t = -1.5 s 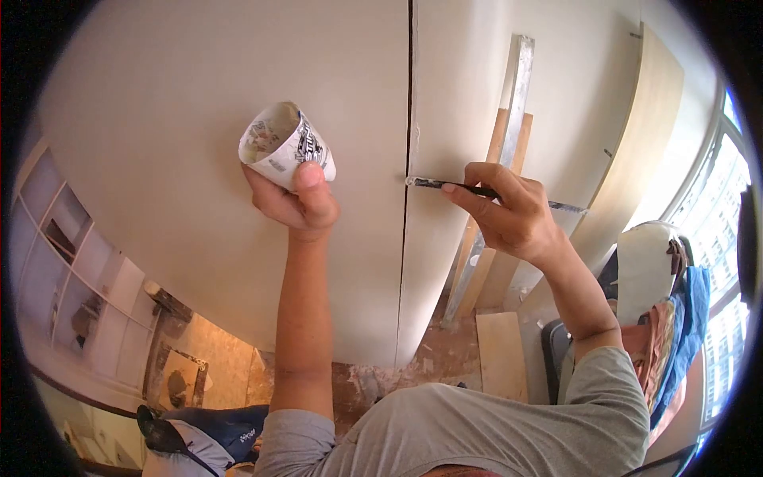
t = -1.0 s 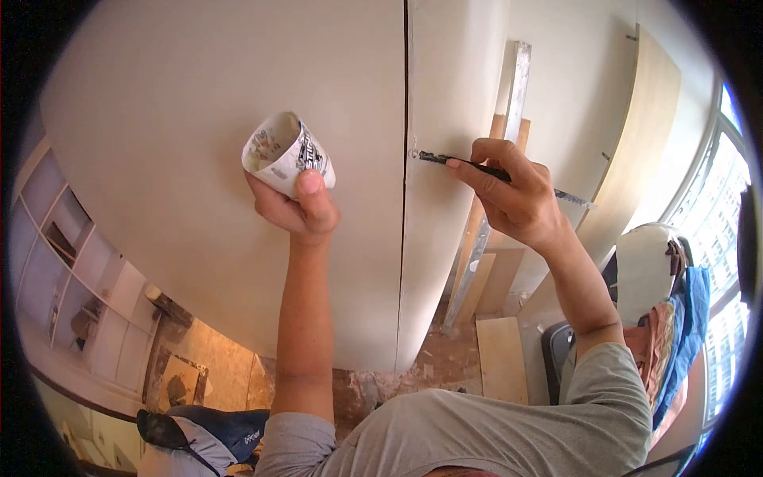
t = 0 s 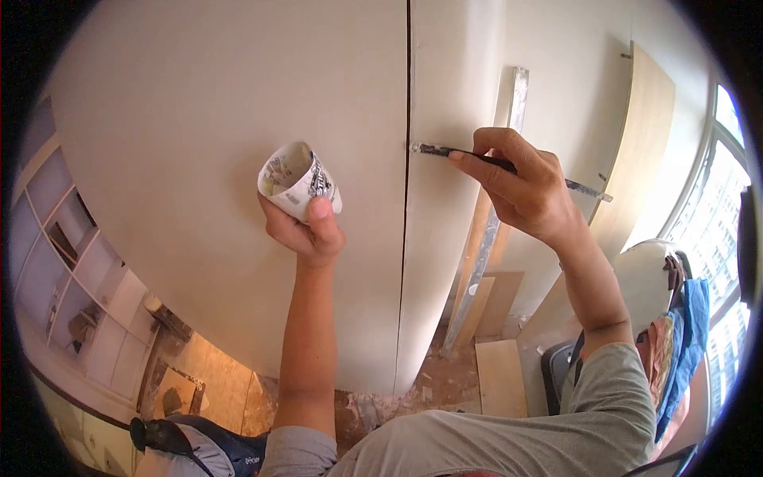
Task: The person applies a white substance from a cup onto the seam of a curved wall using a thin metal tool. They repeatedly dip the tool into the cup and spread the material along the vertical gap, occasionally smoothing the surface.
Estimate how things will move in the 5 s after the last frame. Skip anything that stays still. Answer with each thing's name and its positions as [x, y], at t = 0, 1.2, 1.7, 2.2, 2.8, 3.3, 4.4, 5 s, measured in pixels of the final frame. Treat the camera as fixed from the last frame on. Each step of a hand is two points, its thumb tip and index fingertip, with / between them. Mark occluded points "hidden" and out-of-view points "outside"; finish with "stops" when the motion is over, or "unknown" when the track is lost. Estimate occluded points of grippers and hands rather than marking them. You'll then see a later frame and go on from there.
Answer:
long thin metal blade: [508, 166] [517, 144] [514, 150] [514, 144] [523, 117] [526, 118] [532, 109] [498, 276]
right hand: [484, 166]/[458, 157] [491, 147]/[464, 134] [485, 149]/[456, 141] [487, 138]/[460, 128] [496, 111]/[469, 97] [490, 115]/[463, 106] [501, 99]/[472, 85] [495, 286]/[497, 268]

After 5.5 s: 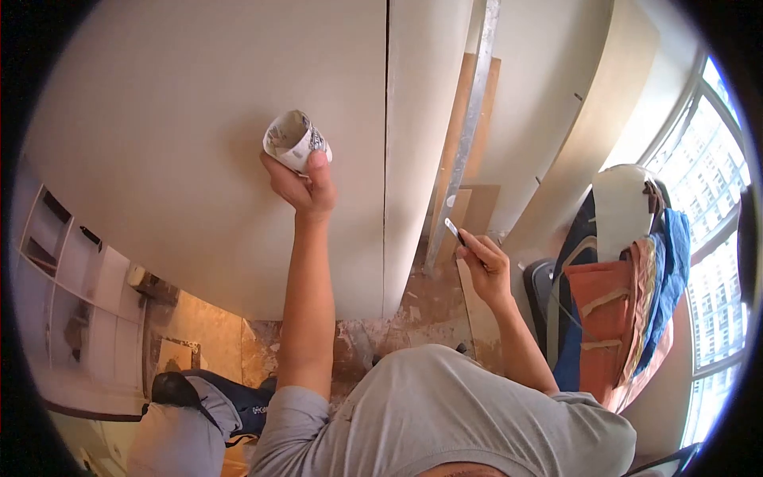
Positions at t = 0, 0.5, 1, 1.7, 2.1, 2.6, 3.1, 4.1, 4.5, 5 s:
white printed paper cup: [296, 141] [296, 217] [341, 243] [324, 270] [344, 275] [336, 274] [328, 267] [344, 261] [331, 254] [294, 196]
long thin metal blade: [459, 236] [440, 241] [426, 235] [445, 258] [494, 252] [475, 256] [443, 276] [453, 271] [425, 266] [450, 204]
left hand: [314, 149]/[281, 129] [314, 220]/[286, 205] [354, 245]/[323, 214] [349, 273]/[311, 237] [369, 283]/[335, 249] [361, 285]/[335, 249] [350, 275]/[310, 246] [367, 271]/[333, 237] [353, 265]/[311, 237] [327, 209]/[287, 177]
right hand: [463, 248]/[461, 231] [440, 242]/[439, 234] [429, 227]/[422, 237] [418, 272]/[390, 241] [407, 276]/[412, 267] [390, 276]/[390, 266] [418, 281]/[416, 271] [402, 280]/[394, 262] [413, 272]/[409, 256] [446, 207]/[439, 183]

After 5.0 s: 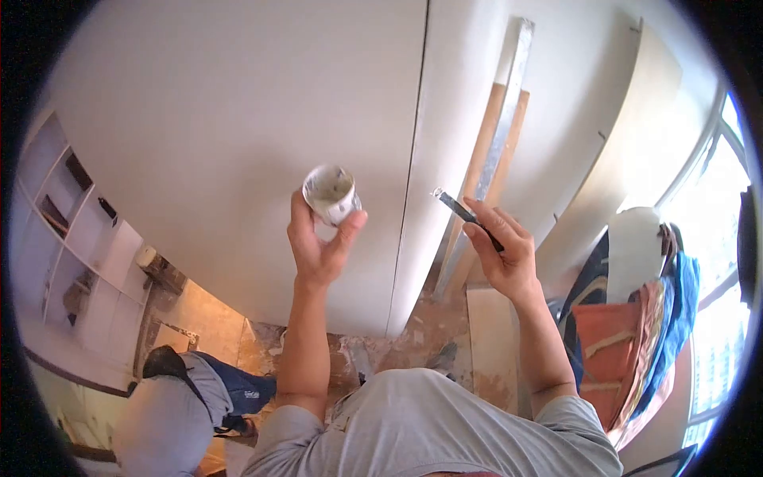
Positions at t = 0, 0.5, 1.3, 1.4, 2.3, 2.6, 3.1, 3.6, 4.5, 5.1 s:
white printed paper cup: [330, 194] [313, 144] [314, 148] [313, 148] [314, 150] [312, 151] [312, 150] [312, 148] [338, 135] [274, 269]
long thin metal blade: [475, 222] [486, 171] [486, 171] [487, 166] [487, 165] [489, 162] [488, 153] [481, 168] [494, 136] [379, 269]
left hand: [360, 212]/[325, 176] [338, 154]/[301, 134] [339, 157]/[303, 139] [338, 156]/[302, 139] [340, 159]/[304, 137] [339, 161]/[302, 139] [338, 159]/[303, 140] [338, 156]/[307, 137] [365, 152]/[321, 136] [298, 270]/[256, 269]
right hand: [471, 224]/[467, 201] [473, 172]/[452, 155] [478, 174]/[451, 156] [475, 168]/[452, 151] [476, 173]/[453, 155] [480, 165]/[457, 148] [476, 159]/[455, 137] [473, 176]/[449, 158] [500, 150]/[491, 136] [387, 285]/[376, 273]

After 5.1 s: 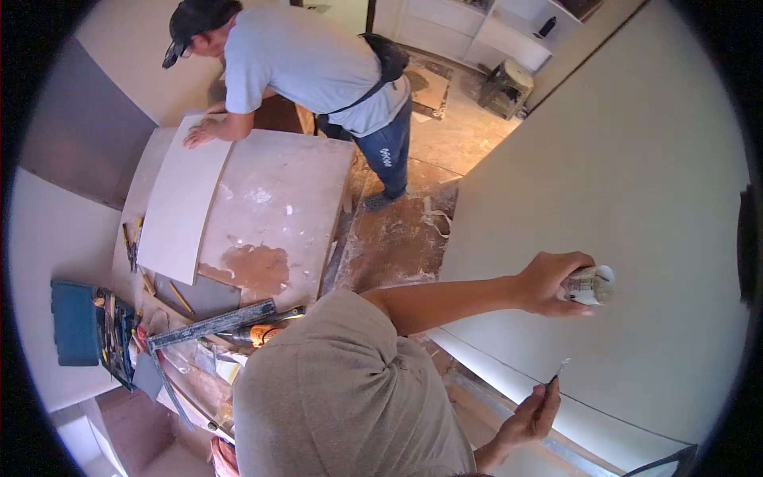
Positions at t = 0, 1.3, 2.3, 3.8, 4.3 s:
white printed paper cup: [589, 285] [471, 260] [513, 303] [517, 359] [511, 372]
long thin metal blade: [554, 380] [516, 348] [516, 391] [502, 449] [490, 455]
left hand: [584, 312]/[590, 263] [475, 286]/[489, 245] [499, 317]/[528, 303] [505, 366]/[536, 353] [498, 368]/[534, 368]
right hand: [539, 386]/[551, 375] [511, 364]/[521, 352] [510, 348]/[516, 351] [508, 427]/[527, 420] [503, 410]/[505, 411]

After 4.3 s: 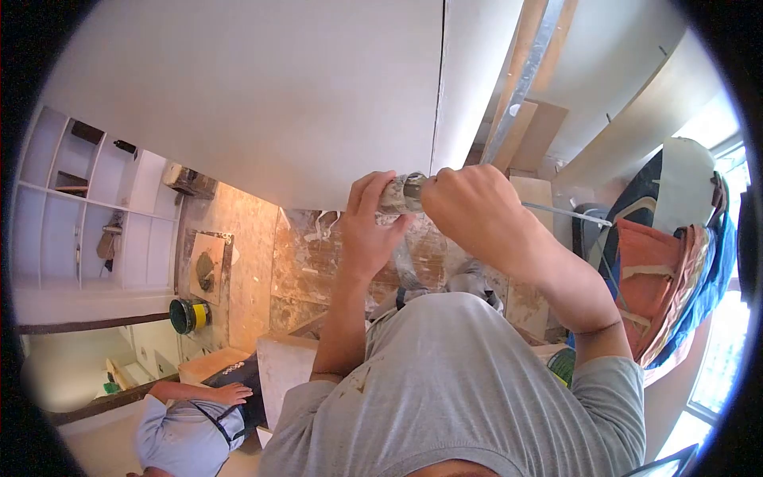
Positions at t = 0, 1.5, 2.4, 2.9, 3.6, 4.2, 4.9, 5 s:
white printed paper cup: [403, 194] [203, 329] [334, 248] [377, 288] outside [383, 364] [382, 338] [382, 337]
long thin metal blade: [519, 204] hidden [510, 175] [527, 165] [593, 131] [506, 168] [470, 137] [471, 139]
left hand: [405, 207]/[391, 168] [220, 324]/[201, 314] [352, 247]/[330, 234] [399, 280]/[364, 283] outside [389, 355]/[368, 363] [392, 333]/[369, 333] [391, 332]/[368, 333]
right hand: [448, 203]/[450, 198] [659, 283]/[658, 281] [509, 169]/[495, 171] [521, 167]/[509, 170] [590, 128]/[582, 128] [509, 170]/[495, 158] [480, 140]/[467, 130] [480, 141]/[467, 132]

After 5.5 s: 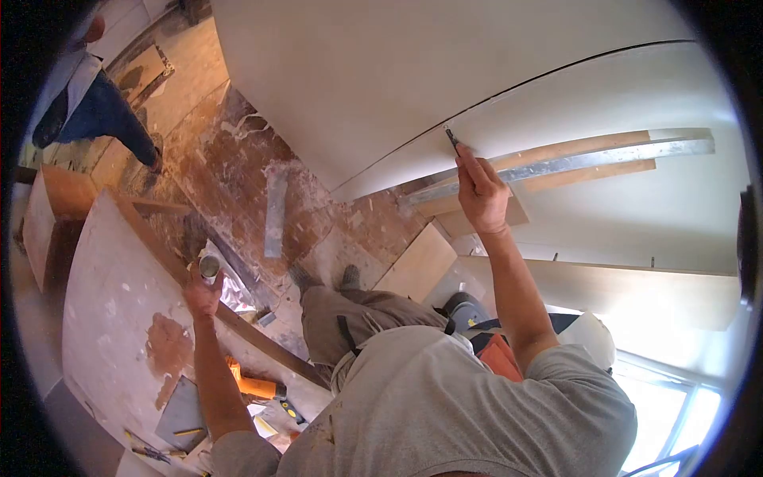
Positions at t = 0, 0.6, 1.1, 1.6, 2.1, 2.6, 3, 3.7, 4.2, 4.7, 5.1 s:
right hand: [463, 159]/[461, 143] [464, 163]/[461, 145] [461, 162]/[459, 147] [457, 160]/[456, 146] [455, 162]/[452, 147] [454, 168]/[448, 152] [458, 163]/[452, 146] [456, 163]/[453, 148] [467, 156]/[467, 142] [465, 162]/[466, 148] [463, 159]/[461, 144]

